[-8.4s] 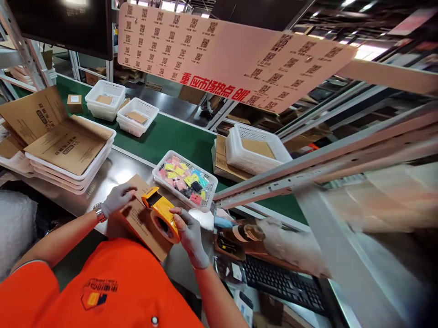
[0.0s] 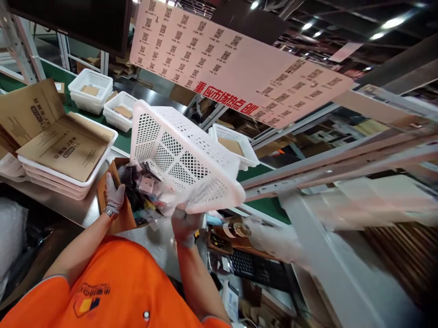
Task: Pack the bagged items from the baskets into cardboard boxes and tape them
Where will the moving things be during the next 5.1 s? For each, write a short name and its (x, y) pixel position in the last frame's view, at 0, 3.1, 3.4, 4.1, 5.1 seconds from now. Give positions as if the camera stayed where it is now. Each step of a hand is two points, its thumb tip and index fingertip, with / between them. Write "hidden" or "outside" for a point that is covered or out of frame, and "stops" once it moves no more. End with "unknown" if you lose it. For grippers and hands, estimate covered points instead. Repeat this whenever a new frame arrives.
brown cardboard box: (123, 197) (153, 205) (144, 201) (152, 207) (145, 203)
white perforated plastic basket: (183, 159) (184, 196) stops
bunch of colorful bagged items: (145, 190) (154, 206) (145, 203) (150, 205) (148, 209)
left hand: (121, 185)/(110, 173) (150, 175)/(151, 179) (154, 183)/(152, 186) (154, 181)/(157, 186) (148, 195)/(146, 195)
right hand: (179, 202)/(181, 198) (181, 210)/(180, 205) (167, 207)/(167, 199) (176, 215)/(171, 200) (171, 212)/(169, 199)

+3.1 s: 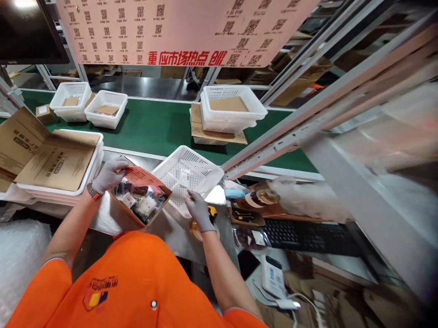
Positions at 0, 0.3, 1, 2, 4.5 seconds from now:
left hand: (129, 170)/(131, 173) (138, 176)/(138, 180) (138, 175)/(143, 178) (143, 189)/(142, 189) (136, 203)/(125, 197)
right hand: (184, 195)/(185, 190) (165, 196)/(167, 187) (174, 202)/(168, 188) (170, 200)/(166, 187) (144, 186)/(136, 180)

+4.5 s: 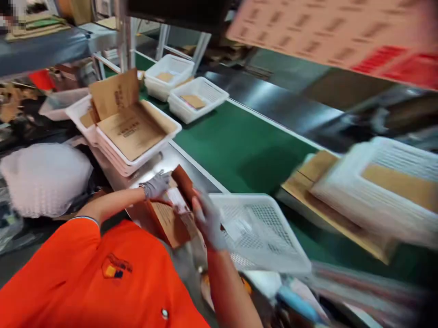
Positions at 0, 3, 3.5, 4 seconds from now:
brown cardboard box: (172, 208) (168, 220) (168, 224) (167, 224)
yellow tape dispenser: hidden (197, 241) (187, 231) (182, 225)
left hand: (174, 206)/(166, 193) (157, 240)/(176, 228) (171, 204)/(177, 194) (170, 186)/(170, 192)
right hand: (198, 201)/(192, 189) (201, 248)/(198, 242) (194, 237)/(191, 233) (190, 233)/(186, 229)

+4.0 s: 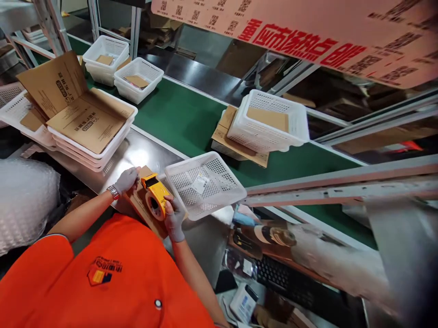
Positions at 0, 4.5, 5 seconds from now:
yellow tape dispenser: (157, 197) (170, 220) (168, 218)
right hand: (166, 201)/(162, 199) (169, 235)/(172, 217) (169, 234)/(167, 217)

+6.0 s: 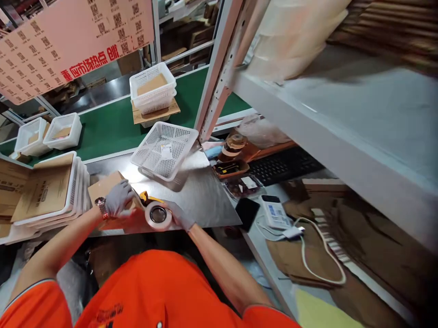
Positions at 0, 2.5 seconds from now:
yellow tape dispenser: (156, 212) (182, 203)
left hand: (137, 202)/(131, 200) (97, 219)/(101, 215)
right hand: (157, 203)/(153, 204) (118, 196)/(120, 191)

